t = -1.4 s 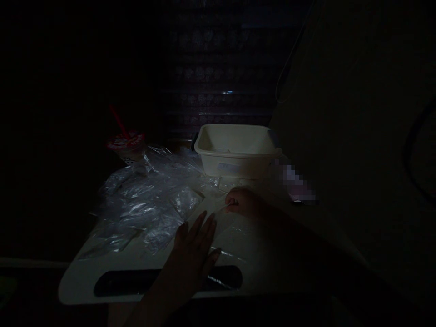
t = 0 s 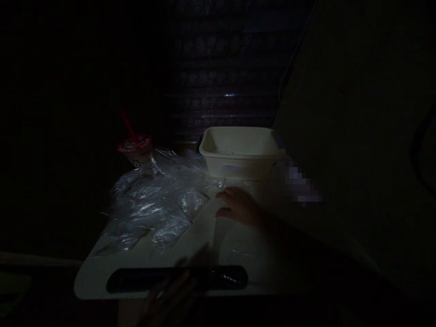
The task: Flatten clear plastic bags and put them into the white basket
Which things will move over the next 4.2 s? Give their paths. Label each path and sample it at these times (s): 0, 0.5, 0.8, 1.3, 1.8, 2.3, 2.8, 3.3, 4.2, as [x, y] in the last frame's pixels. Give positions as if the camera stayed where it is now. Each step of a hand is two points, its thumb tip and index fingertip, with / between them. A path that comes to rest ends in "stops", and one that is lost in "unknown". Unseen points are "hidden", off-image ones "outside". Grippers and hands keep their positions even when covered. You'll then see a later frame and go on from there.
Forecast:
clear plastic bag: [236, 242] [237, 241] [236, 242] [236, 243] [237, 239] [240, 234] [241, 233] stops
left hand: [186, 306]/[201, 280] [219, 265]/[222, 237] [223, 290]/[223, 249] [225, 304]/[225, 259] [220, 304]/[222, 264] [269, 287]/[279, 267] [275, 294]/[283, 269] [276, 288]/[274, 253] [274, 285]/[277, 260]
right hand: [216, 217]/[217, 199] [217, 210]/[218, 193] [213, 219]/[216, 192] [221, 211]/[223, 189] [245, 191]/[242, 190] [275, 203]/[273, 203] [273, 202]/[270, 196] [270, 197]/[266, 190] [271, 196]/[267, 189]

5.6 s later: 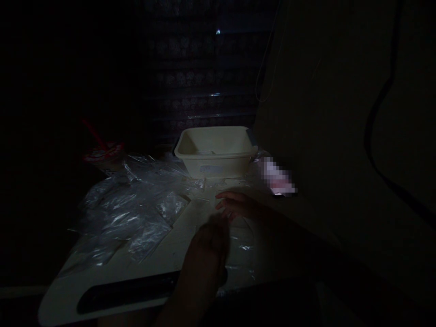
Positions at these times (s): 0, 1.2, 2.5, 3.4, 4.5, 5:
left hand: [224, 244]/[232, 220] [226, 241]/[227, 221] [237, 243]/[237, 223] [234, 244]/[231, 218] [186, 294]/[201, 266] [198, 286]/[205, 256]
right hand: [221, 203]/[216, 200] [244, 211]/[237, 199] [244, 221]/[241, 199] [244, 218]/[241, 200] [254, 276]/[241, 262] unknown

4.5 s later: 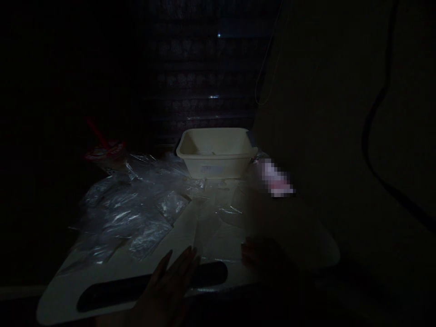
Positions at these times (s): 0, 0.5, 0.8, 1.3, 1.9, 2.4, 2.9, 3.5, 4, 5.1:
left hand: [186, 292]/[201, 264] [198, 284]/[205, 254] [202, 280]/[216, 261] [190, 245]/[201, 228] [200, 205]/[200, 202] [207, 223]/[207, 210] [229, 218]/[228, 206] [248, 216]/[250, 213] [201, 245]/[218, 226] [203, 266]/[214, 252]

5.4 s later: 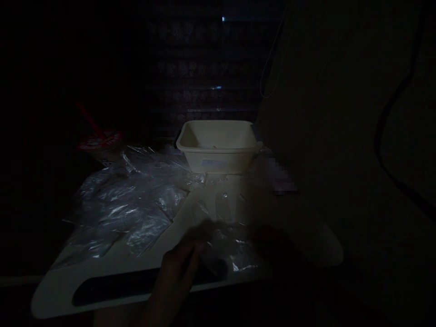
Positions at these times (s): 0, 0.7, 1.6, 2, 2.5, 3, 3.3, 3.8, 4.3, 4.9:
clear plastic bag: [226, 234] [224, 229] [221, 227] [221, 224] [223, 226] [222, 226] stops
left hand: [202, 249]/[209, 244] [199, 225]/[201, 217] [196, 226]/[195, 214] [225, 248]/[224, 221] [217, 237]/[212, 215] [221, 236]/[213, 212] [218, 241]/[217, 213] [220, 238]/[215, 213] [222, 238]/[214, 211] [211, 230]/[209, 209]
right hand: [253, 244]/[245, 234] [245, 223]/[239, 214] [244, 216]/[243, 200] [243, 214]/[244, 199] [244, 215]/[242, 202] [243, 218]/[234, 205] [209, 245]/[208, 213] [221, 238]/[223, 210] [242, 219]/[240, 208] [230, 225]/[228, 204]

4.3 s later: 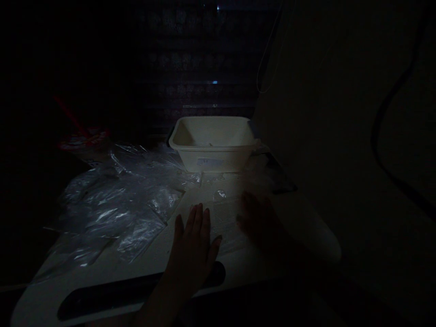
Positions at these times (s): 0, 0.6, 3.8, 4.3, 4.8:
clear plastic bag: [219, 225] [217, 225] [208, 200] stops
left hand: [219, 240]/[210, 213] [208, 232]/[205, 210] [203, 191]/[207, 190] [200, 188]/[203, 187] [199, 185]/[205, 184]
right hand: [240, 220]/[238, 208] [228, 227]/[225, 204] unknown

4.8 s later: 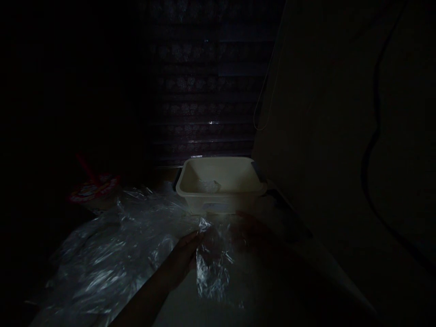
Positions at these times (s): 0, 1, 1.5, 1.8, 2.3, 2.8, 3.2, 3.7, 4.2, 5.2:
clear plastic bag: [218, 256] [217, 257] [220, 254] [221, 253] [221, 243] [223, 249] [224, 248] [224, 249] [222, 250] [227, 249]
left hand: [206, 234]/[213, 231] [204, 231]/[211, 224] [214, 248]/[217, 241] [216, 251]/[214, 255] [207, 241]/[207, 244] [205, 243]/[207, 245] [202, 243]/[208, 234] [219, 261]/[220, 235] [216, 264]/[219, 237] [222, 264]/[218, 235]

